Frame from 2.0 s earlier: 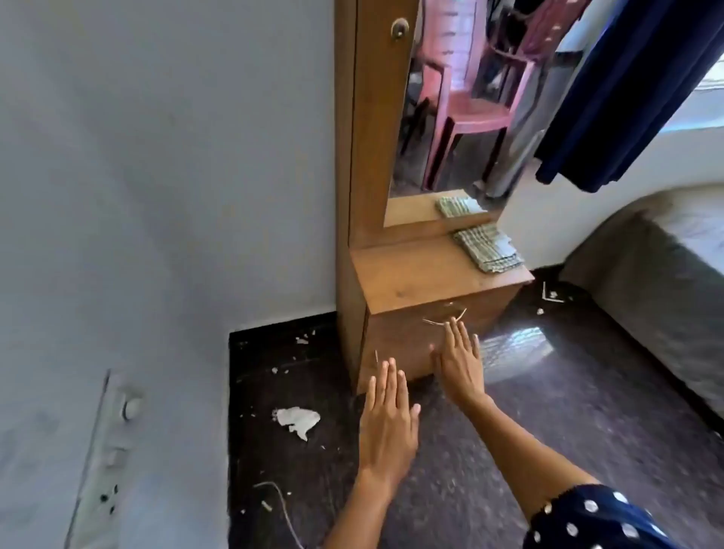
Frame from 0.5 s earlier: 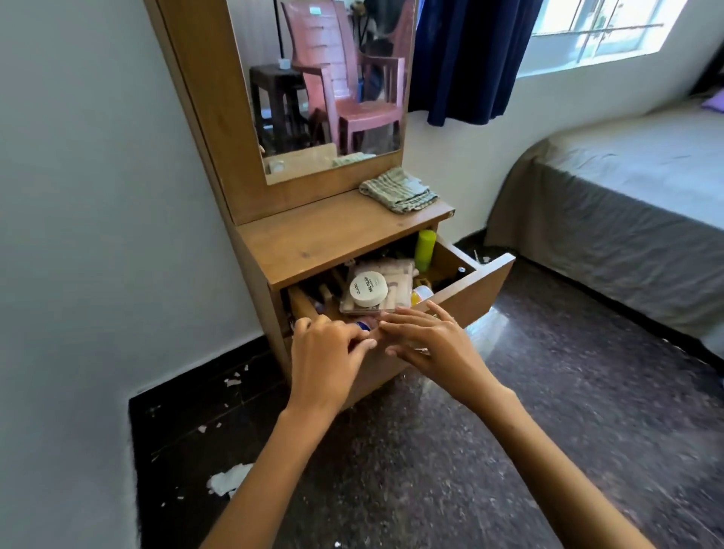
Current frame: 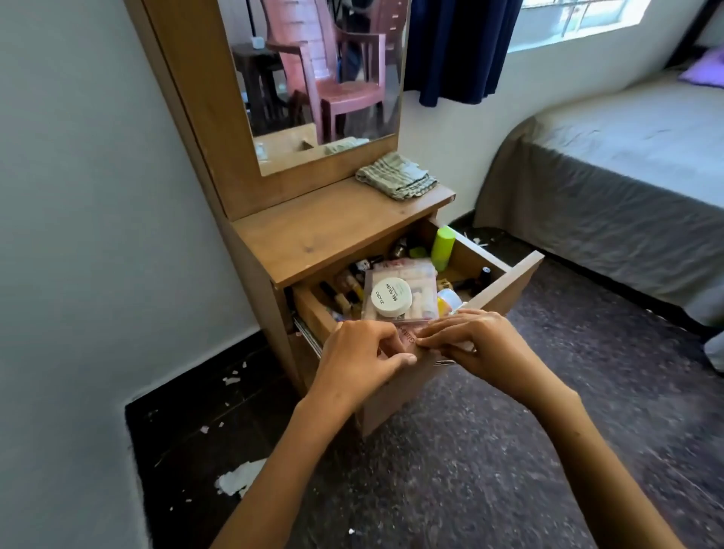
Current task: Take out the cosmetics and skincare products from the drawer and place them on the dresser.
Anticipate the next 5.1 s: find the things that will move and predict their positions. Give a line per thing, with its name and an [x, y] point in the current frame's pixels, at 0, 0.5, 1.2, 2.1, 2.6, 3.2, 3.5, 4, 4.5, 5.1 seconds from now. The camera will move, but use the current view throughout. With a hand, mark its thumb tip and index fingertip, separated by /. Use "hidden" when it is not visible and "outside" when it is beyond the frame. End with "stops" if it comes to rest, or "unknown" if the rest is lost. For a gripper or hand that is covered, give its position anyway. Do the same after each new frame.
wooden dresser drawer: [419, 315] [425, 287] stops
round white cream jar: [391, 297] [388, 282] [378, 248] [288, 209] stops
clear plastic box: [407, 291] [407, 291] [409, 288] [397, 292] [386, 256] [344, 212] [344, 214] [329, 207] [337, 202] [337, 202]
left hand: [419, 356]/[404, 355] [392, 305]/[383, 271] [392, 275]/[369, 247] [380, 290]/[382, 270] [345, 247]/[334, 229] [312, 245]/[303, 217] [313, 247]/[300, 218] [306, 244]/[295, 216] [340, 273]/[341, 253] [347, 291]/[351, 290]
right hand: [431, 349]/[416, 341] [401, 292]/[397, 275] [413, 280]/[403, 267] [399, 329]/[387, 278] [389, 299]/[391, 253] [329, 231]/[357, 221] [343, 229]/[348, 210] [324, 218]/[335, 203] [368, 259]/[363, 259] [379, 304]/[374, 296]

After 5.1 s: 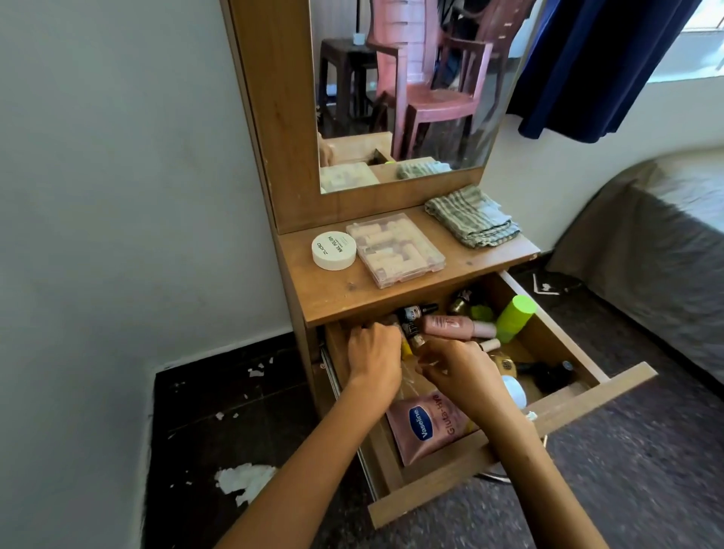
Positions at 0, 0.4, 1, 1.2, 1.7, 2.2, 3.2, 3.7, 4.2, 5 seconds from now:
clear nail polish with black cap: hidden hidden [329, 275] [332, 269] [332, 269] [332, 268] [331, 263] stops
blue and pink lip balm: [364, 367] [364, 367] [364, 367] [364, 367] [367, 377] [398, 356] [361, 263] stops
brown lipstick tube: [382, 325] [382, 325] [382, 325] [382, 325] [382, 325] [382, 325] [382, 325] [382, 325] [386, 342] [389, 355]
left hand: [384, 341]/[389, 338] [402, 346]/[409, 321] [347, 285]/[328, 258] [349, 280]/[332, 254] [346, 282]/[331, 261] [346, 282]/[332, 263] [345, 278]/[332, 255] [336, 286]/[316, 260] [407, 353]/[415, 341] [379, 340]/[388, 330]
right hand: [417, 364]/[414, 352] [443, 341]/[437, 332] [392, 364]/[392, 353] [375, 355]/[374, 341] [371, 362]/[370, 351] [389, 354]/[389, 336] [360, 269]/[369, 268] [381, 288]/[383, 267] [414, 359]/[416, 348] [399, 361]/[395, 345]

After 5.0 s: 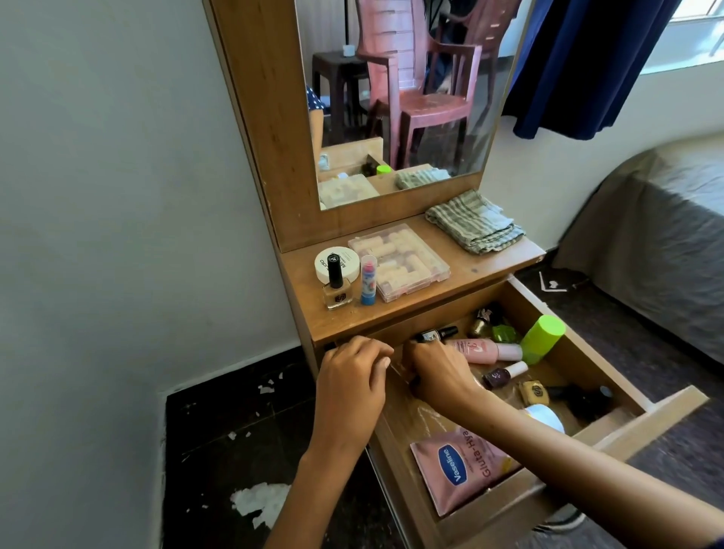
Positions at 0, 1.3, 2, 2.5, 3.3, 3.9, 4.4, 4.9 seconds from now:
brown lipstick tube: [399, 371] [335, 300] stops
yellow and pink lip balm: [423, 369] [423, 369] [426, 384] [428, 392] [362, 293] stops
glitter bottle with wide black patterned cap: hidden hidden hidden hidden hidden hidden [440, 361] [408, 369]
left hand: [389, 355]/[396, 345] [344, 308]/[335, 298] [344, 321]/[328, 307] [355, 340]/[349, 326] [353, 346]/[354, 338] [365, 349]/[364, 341] [430, 382]/[429, 378] [399, 369]/[400, 358]
right hand: [410, 374]/[405, 358] [416, 356]/[414, 348] [421, 359]/[418, 352] [414, 382]/[412, 361] [359, 301]/[369, 280] [371, 320]/[380, 302] [455, 370]/[456, 362] [414, 380]/[424, 379]

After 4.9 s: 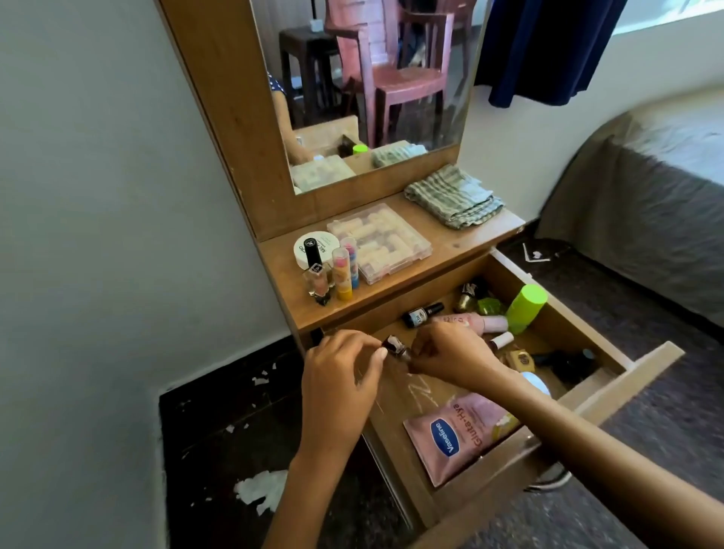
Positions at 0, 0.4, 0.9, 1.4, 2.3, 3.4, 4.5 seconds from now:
glitter bottle with wide black patterned cap: [397, 349] [342, 319] [292, 288] [306, 284] stops
coral red lip balm: hidden hidden hidden hidden [446, 370] [299, 233] [296, 244]
left hand: [386, 349]/[386, 339] [363, 328]/[340, 293] [312, 296]/[291, 273] [324, 293]/[297, 266] [418, 355]/[423, 347] [301, 231]/[274, 185] [306, 248]/[302, 222]
right hand: [403, 359]/[413, 357] [362, 341]/[352, 322] [376, 335]/[371, 330] [377, 339]/[376, 339] [437, 362]/[465, 370] [352, 270]/[350, 258] [400, 306]/[398, 302]

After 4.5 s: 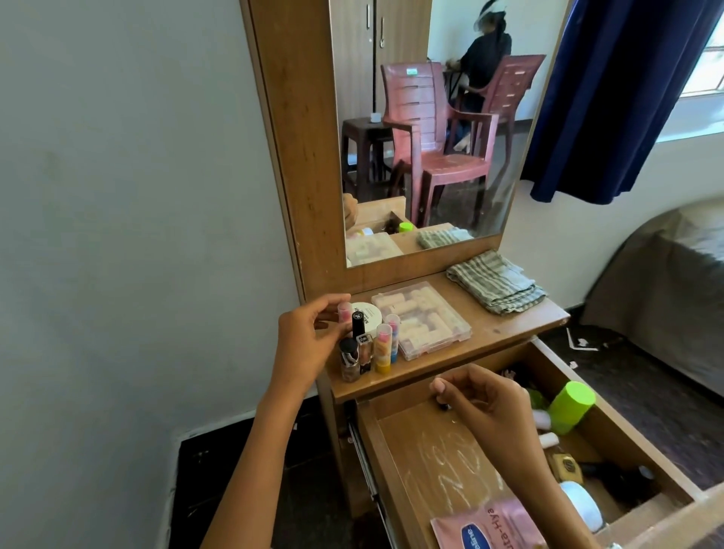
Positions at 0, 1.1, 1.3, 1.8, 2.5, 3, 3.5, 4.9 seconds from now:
pink Vaseline lotion tube: [489, 530] [489, 530] [489, 530] [507, 543] [445, 420] [446, 351] [437, 262] [422, 261]
left hand: [352, 319]/[351, 295] [395, 334]/[401, 307] [478, 427]/[483, 403] outside/[484, 493] [477, 404]/[446, 364] [438, 346]/[406, 275] [419, 354]/[420, 334] [480, 422]/[480, 401]
right hand: [437, 389]/[435, 383] [451, 396]/[450, 390] [478, 414]/[478, 405] [497, 445]/[495, 433] [451, 442]/[447, 399] [450, 369]/[455, 326] [432, 281]/[453, 259] [514, 439]/[512, 421]

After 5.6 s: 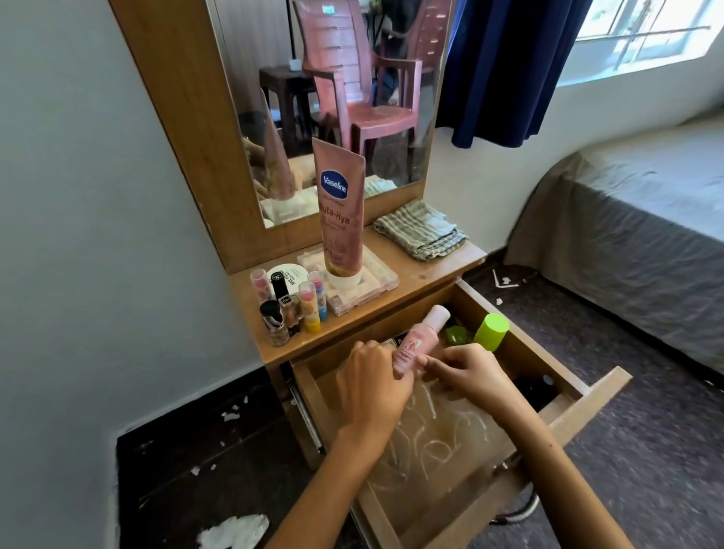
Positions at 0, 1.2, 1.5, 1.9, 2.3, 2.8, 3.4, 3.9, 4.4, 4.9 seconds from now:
clear plastic box: [348, 277] [348, 277] [348, 277] [348, 277] [348, 277] [348, 276] [338, 260] stops
small pink bottle with pale cap: [420, 340] [413, 245] stops
black nail polish with white label: [393, 344] [393, 344] [399, 341] [399, 345] [399, 350] [391, 286] [374, 277] stops
maroon nail polish with white cap: [452, 380] [452, 380] [452, 380] [452, 380] [452, 380] [452, 380] [452, 380] [452, 380] [458, 378] [401, 325]
left hand: [417, 361]/[401, 341] [406, 358]/[399, 332] [402, 356]/[406, 344] [398, 343]/[406, 340] [406, 359]/[401, 330] [392, 341]/[375, 306] [394, 329]/[355, 286] [416, 363]/[409, 337] [447, 373]/[438, 356] [404, 347]/[387, 329]
right hand: [417, 358]/[423, 372] [409, 281]/[426, 255] [423, 329]/[428, 313] [423, 339]/[425, 330] [404, 324]/[409, 324] [381, 287]/[393, 280] [364, 277]/[377, 266] [416, 319]/[418, 309] [462, 383]/[465, 377] [401, 340]/[404, 332]

